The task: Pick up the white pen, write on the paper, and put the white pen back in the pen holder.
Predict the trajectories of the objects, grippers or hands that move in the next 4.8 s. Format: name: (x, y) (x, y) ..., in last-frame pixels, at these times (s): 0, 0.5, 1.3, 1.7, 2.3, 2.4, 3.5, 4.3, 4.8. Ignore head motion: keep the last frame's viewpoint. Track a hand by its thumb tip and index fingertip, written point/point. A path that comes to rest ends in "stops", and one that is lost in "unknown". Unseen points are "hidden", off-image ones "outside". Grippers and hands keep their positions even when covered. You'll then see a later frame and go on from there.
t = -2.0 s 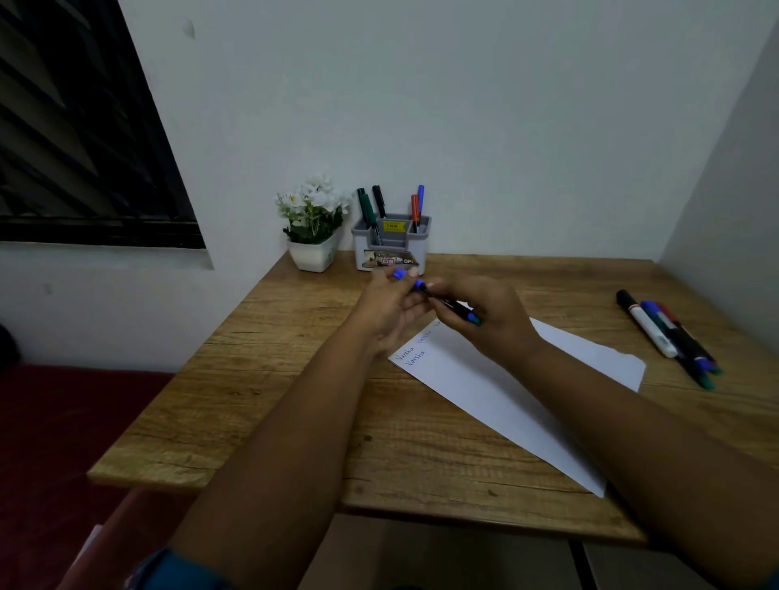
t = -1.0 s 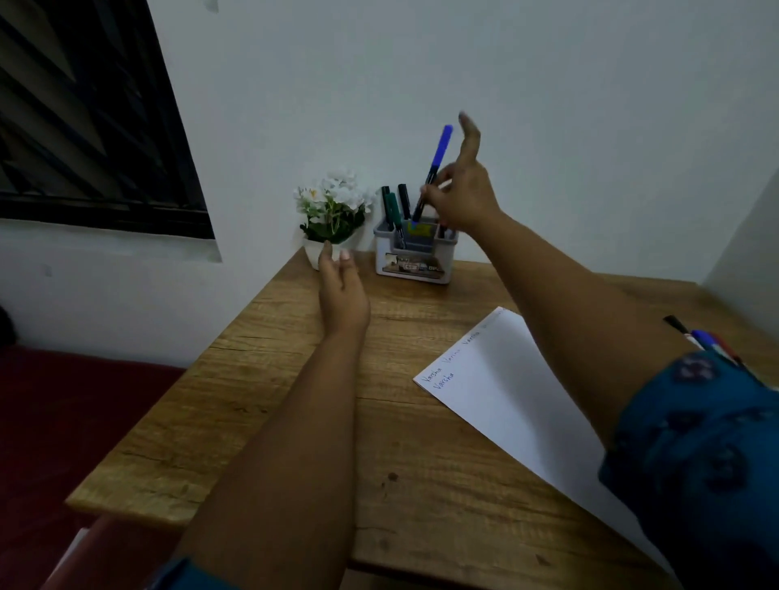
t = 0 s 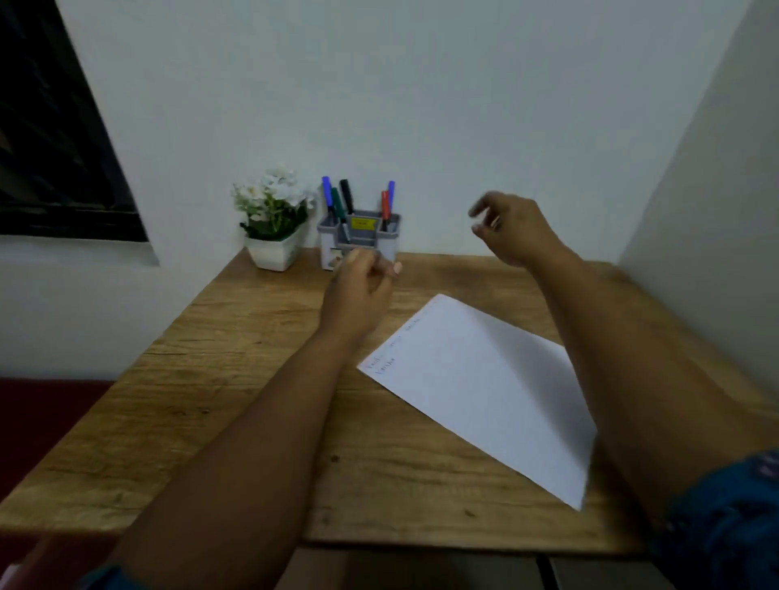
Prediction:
white marker: (589, 316) (579, 313) hidden hidden (448, 312) (454, 303) (438, 315) stops
black marker cap: (571, 302) (561, 302) hidden hidden (407, 312) (388, 300) (361, 321) stops
left hand: (396, 263)/(388, 278) (449, 303)/(446, 302) (451, 323)/(442, 328) (444, 320)/(435, 330) (442, 324)/(402, 326) (432, 302)/(390, 315) (395, 347)/(375, 337) stops
right hand: (479, 224)/(473, 215) (593, 319)/(587, 317) (456, 327)/(455, 321) (449, 329)/(448, 323) (428, 313)/(456, 317) (430, 302)/(453, 306) (409, 340)/(400, 338) (411, 336)/(408, 335) (412, 336)/(409, 335)

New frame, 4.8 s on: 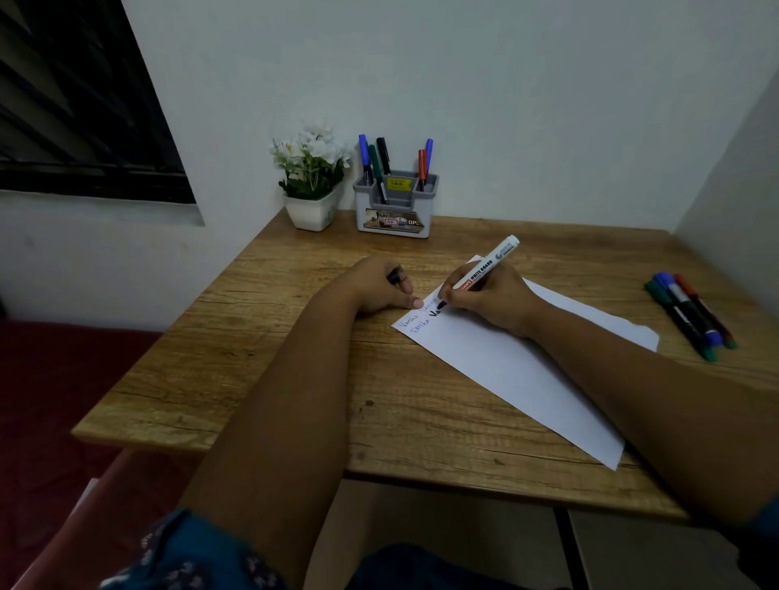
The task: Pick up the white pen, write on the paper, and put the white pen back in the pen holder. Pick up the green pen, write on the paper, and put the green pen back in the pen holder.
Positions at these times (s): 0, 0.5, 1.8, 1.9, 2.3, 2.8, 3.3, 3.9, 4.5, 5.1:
white marker: (480, 273) (480, 271) (489, 264) (504, 254) (514, 229) (500, 233) (484, 238) (417, 237) (399, 159) (389, 183)
black marker cap: (394, 276) (395, 276) (395, 275) (395, 275) (412, 246) (416, 246) (422, 243) (391, 236) (403, 122) (385, 162)
left hand: (425, 305)/(412, 293) (425, 306)/(412, 293) (425, 306)/(412, 293) (424, 306)/(410, 291) (422, 253)/(430, 255) (432, 251)/(443, 242) (449, 240)/(451, 235) (419, 236)/(405, 221) (364, 209)/(352, 205) (416, 218)/(410, 228)
right hand: (446, 295)/(443, 294) (446, 293)/(444, 293) (454, 285)/(456, 291) (463, 272)/(465, 277) (506, 210)/(485, 234) (491, 225)/(478, 236) (471, 243)/(462, 239) (415, 243)/(408, 234) (405, 150)/(396, 103) (460, 172)/(463, 156)

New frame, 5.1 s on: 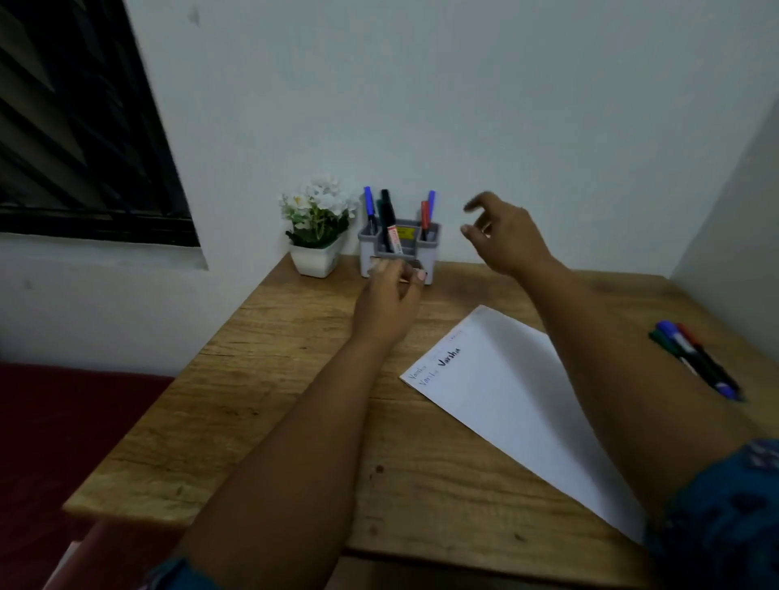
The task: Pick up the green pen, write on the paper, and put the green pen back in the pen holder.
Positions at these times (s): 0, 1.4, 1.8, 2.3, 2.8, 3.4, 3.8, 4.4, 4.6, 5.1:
green pen with black barrel: (680, 358) (504, 325) (558, 332) (494, 285) (499, 311) (503, 307) (506, 305) (507, 306) (506, 305) (513, 300)
green pen cap: (660, 339) (465, 312) (399, 312) hidden hidden hidden hidden hidden hidden hidden
left hand: (423, 271)/(417, 280) (504, 312)/(502, 324) (391, 289)/(400, 285) (454, 341)/(451, 336) (445, 342)/(452, 337) stops
right hand: (465, 226)/(467, 211) (509, 330)/(499, 323) (544, 299)/(530, 290) (470, 310)/(474, 322) (469, 336)/(465, 338) (473, 333)/(471, 335) (474, 332)/(474, 334) (477, 331)/(475, 333) (476, 329)/(474, 332) (481, 324)/(483, 330)

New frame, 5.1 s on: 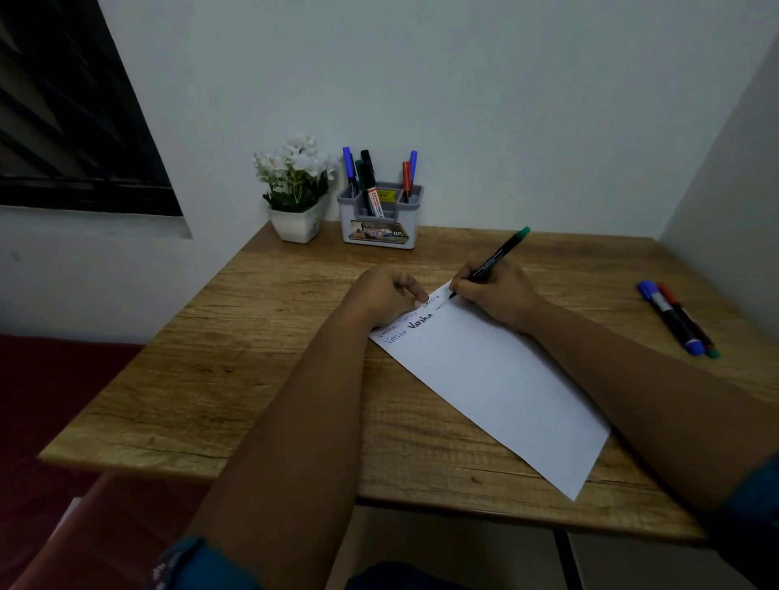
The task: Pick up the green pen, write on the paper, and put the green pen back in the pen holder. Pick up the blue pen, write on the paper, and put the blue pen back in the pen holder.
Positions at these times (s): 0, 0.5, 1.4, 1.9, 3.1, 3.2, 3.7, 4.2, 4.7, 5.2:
green pen with black barrel: (491, 262) (493, 259) (497, 255) (478, 249) (418, 254) (402, 250) (376, 247) (351, 145) (344, 192) (344, 192)
green pen cap: hidden hidden hidden (384, 271) (381, 240) (365, 231) (371, 213) (358, 113) (334, 175) (334, 175)
thick blue marker with black and silver barrel: (671, 317) (671, 317) (671, 317) (671, 317) (671, 317) (671, 317) (671, 317) (671, 317) (671, 317) (641, 306)
blue marker cap: (648, 290) (648, 290) (648, 290) (648, 290) (648, 290) (648, 290) (648, 290) (648, 290) (648, 290) (625, 288)
left hand: (419, 304)/(427, 301) (418, 305)/(429, 302) (416, 302)/(425, 299) (387, 265)/(385, 238) (385, 234)/(389, 225) (368, 227)/(362, 216) (345, 215)/(352, 210) (323, 225)/(329, 228) (347, 220)/(351, 227) (496, 278)/(506, 263)
right hand: (457, 284)/(459, 291) (458, 281)/(462, 288) (457, 279)/(459, 285) (474, 230)/(442, 246) (436, 251)/(425, 248) (450, 234)/(426, 250) (379, 269)/(378, 185) (357, 132)/(371, 102) (375, 141)/(365, 123) (640, 282)/(635, 273)

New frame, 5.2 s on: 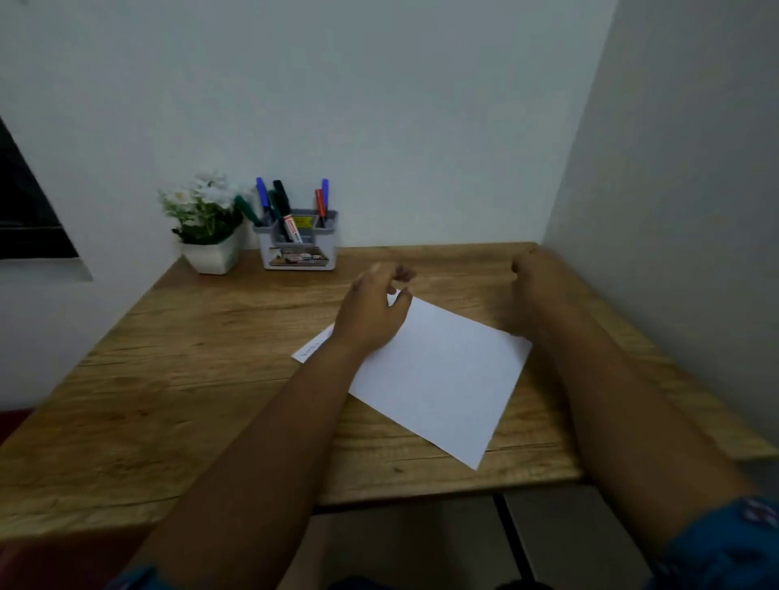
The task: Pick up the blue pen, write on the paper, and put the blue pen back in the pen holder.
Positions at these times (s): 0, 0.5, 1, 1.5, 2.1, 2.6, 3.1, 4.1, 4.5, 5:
thick blue marker with black and silver barrel: (530, 299) (508, 293) (400, 289) (444, 293) (397, 262) (402, 281) (407, 275) (409, 275) (410, 275) (417, 269)
blue marker cap: (516, 285) (499, 286) (384, 282) (316, 280) (339, 309) stops
left hand: (405, 289)/(413, 275) (402, 294)/(406, 286) (388, 272)/(392, 286) (308, 269)/(316, 265) (357, 318)/(360, 304) stops
right hand: (524, 280)/(520, 273) (510, 292)/(516, 292) (396, 290)/(400, 292) (431, 274)/(421, 243) (372, 281)/(377, 289) (377, 302)/(376, 302) (381, 295)/(383, 299) (383, 293)/(384, 298) (382, 293)/(382, 296) (390, 289)/(393, 294)

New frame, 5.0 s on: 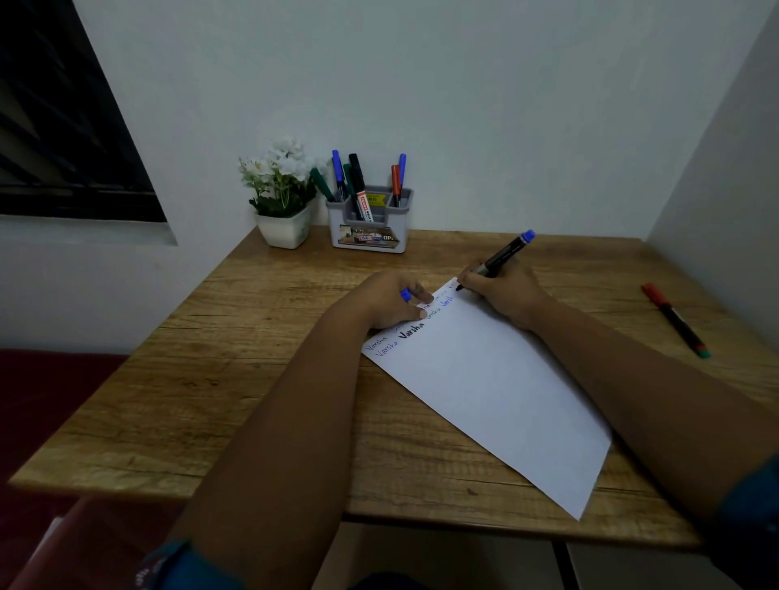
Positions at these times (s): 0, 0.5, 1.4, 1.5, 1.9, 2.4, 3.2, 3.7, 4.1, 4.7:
thick blue marker with black and silver barrel: (497, 259) (491, 263) (492, 258) (497, 256) (482, 259) (465, 265) (435, 260) (437, 258) (445, 253) (439, 274)
blue marker cap: (405, 294) (405, 294) (401, 271) (398, 268) (398, 266) (400, 265) (404, 231) (407, 228) (412, 226) (412, 246)
left hand: (425, 309)/(431, 292) (426, 309)/(431, 292) (399, 256)/(402, 255) (397, 252)/(396, 253) (396, 251)/(392, 255) (396, 248)/(394, 254) (443, 259)/(406, 221) (441, 253)/(410, 214) (408, 221)/(403, 211) (410, 239)/(405, 233)
right hand: (465, 279)/(468, 285) (463, 283)/(463, 289) (475, 246)/(457, 258) (478, 250)/(471, 258) (480, 239)/(473, 255) (471, 262)/(462, 261) (443, 276)/(449, 251) (442, 276)/(444, 247) (451, 267)/(449, 250) (439, 272)/(438, 276)

